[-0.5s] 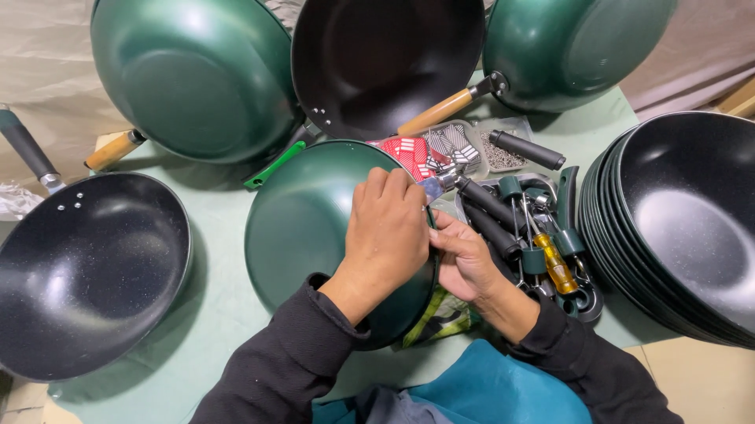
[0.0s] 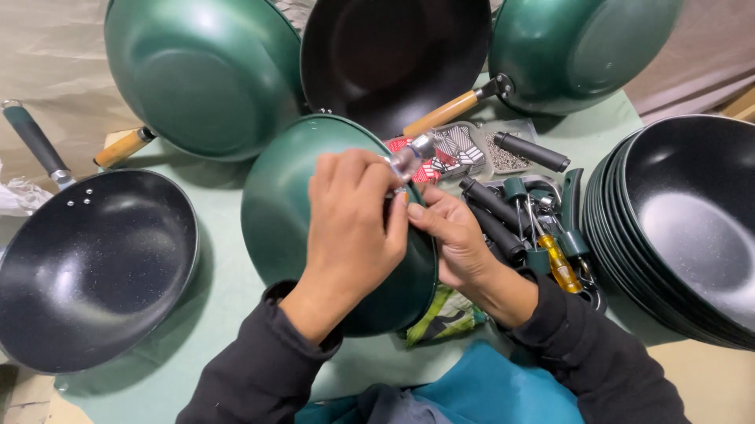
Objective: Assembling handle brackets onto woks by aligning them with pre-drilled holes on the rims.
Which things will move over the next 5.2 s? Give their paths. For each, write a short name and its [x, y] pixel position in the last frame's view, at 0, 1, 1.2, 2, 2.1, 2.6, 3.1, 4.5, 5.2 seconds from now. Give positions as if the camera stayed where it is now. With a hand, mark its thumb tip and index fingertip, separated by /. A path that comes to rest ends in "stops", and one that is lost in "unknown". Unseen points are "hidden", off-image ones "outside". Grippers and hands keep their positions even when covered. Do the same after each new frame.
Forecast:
green wok with speckled black interior: [336, 224] [294, 239] [296, 244] [316, 255] [319, 256] [329, 263] stops
silver metal handle bracket: [409, 158] [207, 332] [214, 343] [206, 310] [206, 304] stops
left hand: [398, 196]/[392, 191] [242, 325]/[209, 304] [245, 331]/[226, 323] [233, 312]/[227, 312] [235, 309]/[227, 311] [232, 303]/[228, 306] [231, 303]/[227, 305] stops
right hand: [407, 204]/[399, 195] [266, 336]/[260, 329] [263, 344]/[259, 339] [303, 372]/[269, 335] [302, 367]/[268, 335] [250, 322]/[253, 316] [240, 300]/[240, 298] [234, 301]/[236, 298] [233, 301]/[236, 301]

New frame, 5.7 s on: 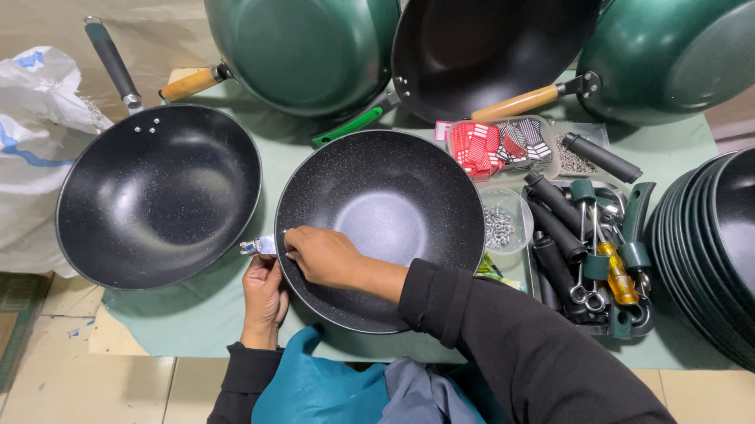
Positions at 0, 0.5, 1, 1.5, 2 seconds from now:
left hand: [283, 255]/[276, 254] [283, 255]/[276, 251] [289, 249]/[284, 243] [291, 246]/[283, 241] [290, 241]/[279, 234]
right hand: [289, 251]/[291, 250] [290, 251]/[292, 251] [301, 240]/[301, 238] [295, 242]/[297, 242] [291, 234]/[293, 232]

